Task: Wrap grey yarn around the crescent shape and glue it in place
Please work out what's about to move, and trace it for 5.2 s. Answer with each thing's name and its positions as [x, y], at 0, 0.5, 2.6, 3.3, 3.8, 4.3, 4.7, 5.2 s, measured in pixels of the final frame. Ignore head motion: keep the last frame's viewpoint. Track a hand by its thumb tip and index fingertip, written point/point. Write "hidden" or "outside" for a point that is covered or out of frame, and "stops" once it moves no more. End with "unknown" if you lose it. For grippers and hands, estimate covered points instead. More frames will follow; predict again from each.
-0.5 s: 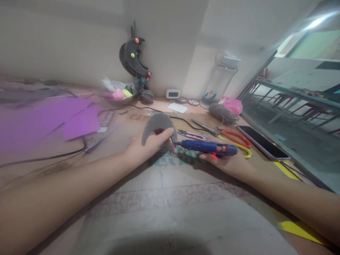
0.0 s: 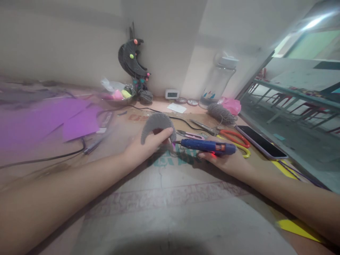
grey yarn-wrapped crescent: [159, 121] [159, 121] [159, 120] [159, 121] [159, 122] [159, 122] [162, 125] [164, 127]
blue hot glue gun: [206, 147] [206, 146] [191, 103] stops
right hand: [198, 153]/[203, 153] [198, 152]/[204, 152] [202, 103]/[202, 103] [178, 153]/[176, 159] [192, 130]/[192, 132] [181, 146]/[186, 143] [184, 143]/[182, 147] [183, 143]/[183, 147]

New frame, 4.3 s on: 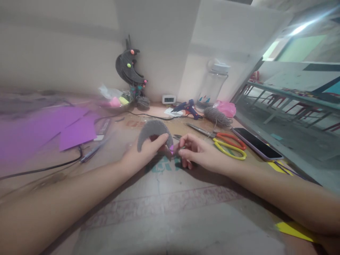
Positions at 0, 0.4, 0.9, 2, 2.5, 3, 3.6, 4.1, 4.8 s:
grey yarn-wrapped crescent: [156, 127] [159, 131] [160, 133] [168, 131] [166, 128] [165, 129] [171, 132] stops
left hand: [167, 136]/[165, 148] [168, 139]/[165, 151] [173, 140]/[168, 153] [177, 140]/[169, 153] [174, 137]/[169, 150] [175, 138]/[169, 149] [178, 143]/[171, 156] [176, 142]/[173, 148] [175, 141]/[171, 149]
right hand: [177, 151]/[183, 147] [181, 147]/[179, 151] [180, 147]/[180, 151] [180, 145]/[183, 153] [178, 151]/[180, 156] [178, 150]/[180, 155] [181, 145]/[182, 149] stops

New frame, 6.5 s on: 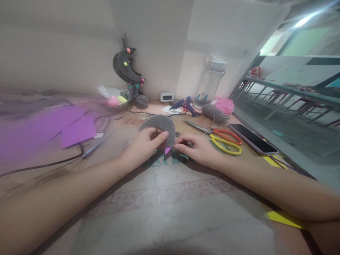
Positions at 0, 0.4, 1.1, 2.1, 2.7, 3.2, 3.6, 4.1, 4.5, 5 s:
grey yarn-wrapped crescent: [162, 123] [163, 124] [165, 124] [176, 132] [173, 125] [168, 128] [164, 129] [165, 130] stops
small pink thread snips: hidden hidden hidden hidden hidden hidden hidden [184, 136] [195, 125] [186, 150]
left hand: [169, 133]/[165, 142] [170, 133]/[165, 144] [172, 134]/[167, 145] [177, 143]/[175, 144] [175, 139]/[169, 148] [176, 147]/[166, 157] [174, 142]/[165, 154] [174, 141]/[166, 154] [175, 143]/[167, 156] [176, 144]/[167, 158]
right hand: [175, 146]/[176, 149] [176, 144]/[176, 148] [177, 140]/[177, 145] [176, 147]/[178, 148] [179, 139]/[183, 147] [176, 142]/[181, 149] [179, 137]/[179, 142] [185, 137]/[181, 134] [194, 123]/[187, 122] [189, 154]/[186, 149]

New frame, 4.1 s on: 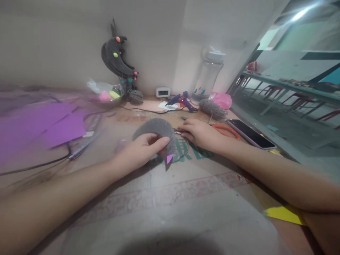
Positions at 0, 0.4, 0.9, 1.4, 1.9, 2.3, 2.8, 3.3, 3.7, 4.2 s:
small pink thread snips: [181, 132] [192, 121] [183, 148] [182, 149] [181, 149] [181, 150] [181, 149] [181, 149] [181, 150] [185, 149]
right hand: [181, 134]/[178, 131] [191, 119]/[184, 118] [186, 152]/[182, 147] [181, 152]/[179, 147] [181, 152]/[178, 147] [181, 152]/[178, 148] [182, 154]/[179, 147] [181, 153]/[179, 148] [181, 153]/[179, 149] [183, 154]/[182, 147]

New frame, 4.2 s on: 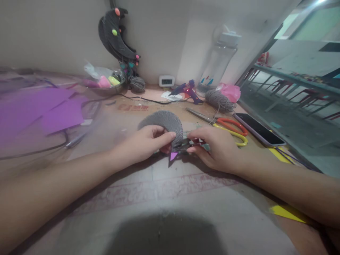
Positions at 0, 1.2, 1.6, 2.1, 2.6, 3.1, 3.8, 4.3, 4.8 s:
left hand: [177, 134]/[168, 149] [177, 135]/[168, 150] [177, 135]/[167, 150] [177, 136]/[167, 151] [177, 135]/[168, 151] [178, 136]/[169, 151] [179, 140]/[167, 154] stops

